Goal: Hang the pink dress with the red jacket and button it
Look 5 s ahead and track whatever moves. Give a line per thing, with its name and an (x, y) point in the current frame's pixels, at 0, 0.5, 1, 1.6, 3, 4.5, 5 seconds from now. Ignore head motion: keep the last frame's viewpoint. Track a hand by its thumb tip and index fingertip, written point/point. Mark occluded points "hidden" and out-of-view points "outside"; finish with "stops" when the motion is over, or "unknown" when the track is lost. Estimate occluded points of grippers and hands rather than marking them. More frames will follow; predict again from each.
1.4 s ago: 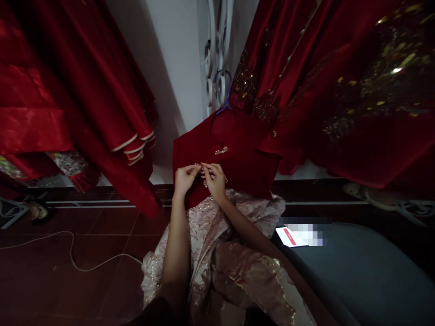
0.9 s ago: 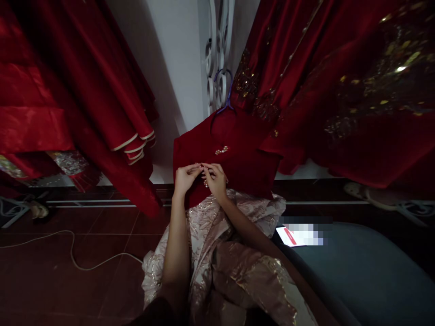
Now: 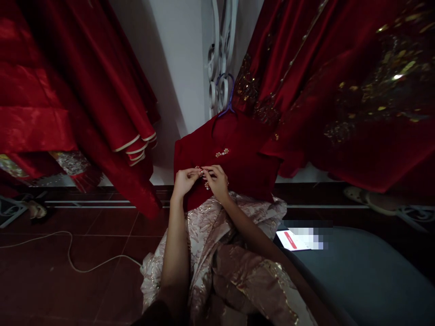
left hand: (202, 174)/(202, 171) (201, 171)/(200, 170) (208, 196)/(208, 184) (209, 185)/(208, 179) (211, 190)/(211, 189) (213, 190)/(212, 188) (203, 170)/(205, 173)
right hand: (206, 171)/(203, 169) (209, 172)/(208, 170) (231, 190)/(232, 184) (222, 182)/(226, 179) (214, 185)/(218, 184) (219, 189)/(220, 187) (224, 190)/(226, 188)

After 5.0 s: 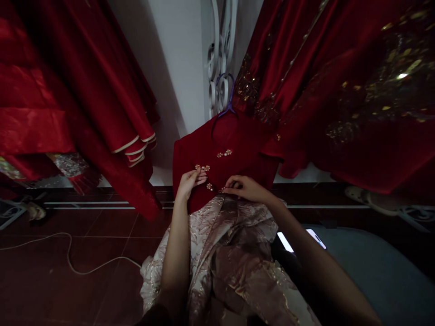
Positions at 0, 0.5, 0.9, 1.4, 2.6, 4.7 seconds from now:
pink brocade dress: (216, 253) (216, 253) (216, 253) (216, 253) (216, 253) (223, 238)
left hand: (203, 171)/(205, 174) (202, 172)/(204, 171) (205, 171)/(207, 174) (229, 160)/(228, 156) (225, 157)/(228, 157) unknown
right hand: (225, 191)/(226, 190) (225, 198)/(226, 196) (229, 200)/(230, 198) (250, 211)/(247, 208) (235, 157)/(234, 154) (288, 135)/(281, 139)

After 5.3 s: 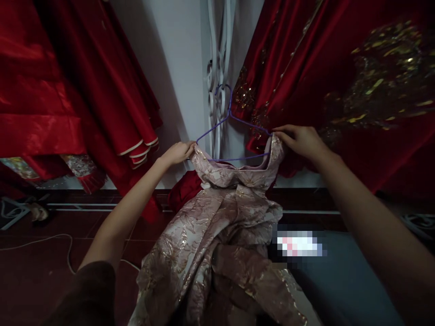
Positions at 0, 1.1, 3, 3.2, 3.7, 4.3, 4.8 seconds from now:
left hand: (196, 148)/(195, 149) (227, 166)/(226, 167) (174, 165)/(177, 165) (173, 166)/(177, 166) (189, 142)/(192, 145) (193, 180)/(191, 181) (181, 186)/(178, 186)
right hand: (277, 135)/(272, 132) (266, 158)/(262, 159) unknown

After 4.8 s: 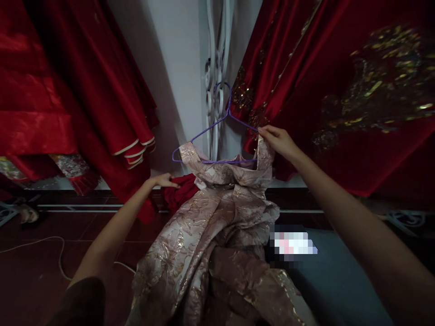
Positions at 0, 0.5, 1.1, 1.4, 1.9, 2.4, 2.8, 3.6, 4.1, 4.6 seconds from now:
red jacket with gold clasps: (179, 191) (170, 175) (186, 165) (185, 164) (185, 165) (201, 151) (223, 150) (225, 154) (221, 161) (222, 165)
pink brocade dress: (213, 235) (214, 238) (213, 252) stops
left hand: (178, 187)/(175, 186) (185, 133)/(183, 135) (202, 136)/(200, 140) (203, 138)/(204, 139) (202, 139)/(200, 140) (196, 141)/(190, 146) (199, 146)/(193, 146) (200, 146)/(198, 147) (219, 166)/(218, 162) (218, 170)/(216, 166)
right hand: (258, 130)/(259, 137) (253, 137)/(255, 143) (223, 150)/(225, 151) (224, 150)/(220, 155) (220, 160)/(219, 162) (245, 142)/(244, 136) (297, 159)/(290, 149) (232, 175)/(238, 173) (227, 166)/(228, 162) (227, 171)/(228, 164)

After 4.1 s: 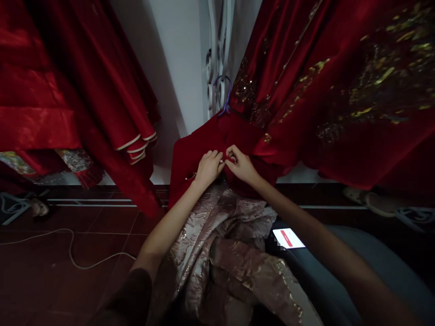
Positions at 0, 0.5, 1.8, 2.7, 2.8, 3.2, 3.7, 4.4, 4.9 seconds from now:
left hand: (221, 161)/(220, 157) (220, 165)/(218, 161) (226, 164)/(226, 164) (220, 167)/(222, 159) (223, 170)/(224, 158) (198, 164)/(201, 164) (199, 167)/(199, 168) (202, 171)/(201, 169) (192, 183)/(196, 175)
right hand: (229, 160)/(230, 156) (229, 165)/(230, 159) (228, 163)/(226, 154) (250, 173)/(250, 167) (236, 174)/(237, 165) (218, 173)/(211, 165) (206, 172)/(204, 169) (206, 169)/(202, 166) (241, 180)/(237, 182)

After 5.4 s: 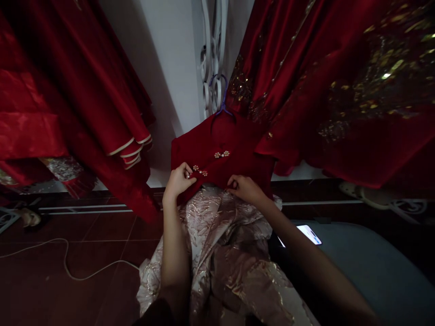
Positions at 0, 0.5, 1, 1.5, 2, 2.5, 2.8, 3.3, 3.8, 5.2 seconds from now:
left hand: (195, 181)/(193, 175) (210, 192)/(206, 185) (209, 192)/(210, 188) (210, 191)/(211, 188) (207, 192)/(207, 187) (208, 192)/(214, 189) (211, 192)/(212, 188) (215, 191)/(212, 187) (214, 185)/(209, 183) (215, 159)/(214, 158)
right hand: (229, 191)/(229, 186) (225, 186)/(229, 184) (214, 186)/(217, 185) (214, 187)/(213, 185) (229, 177)/(228, 177) (217, 191)/(219, 189) (216, 189)/(217, 189) (215, 188)/(216, 188) (220, 187)/(220, 188) (238, 201)/(236, 201)

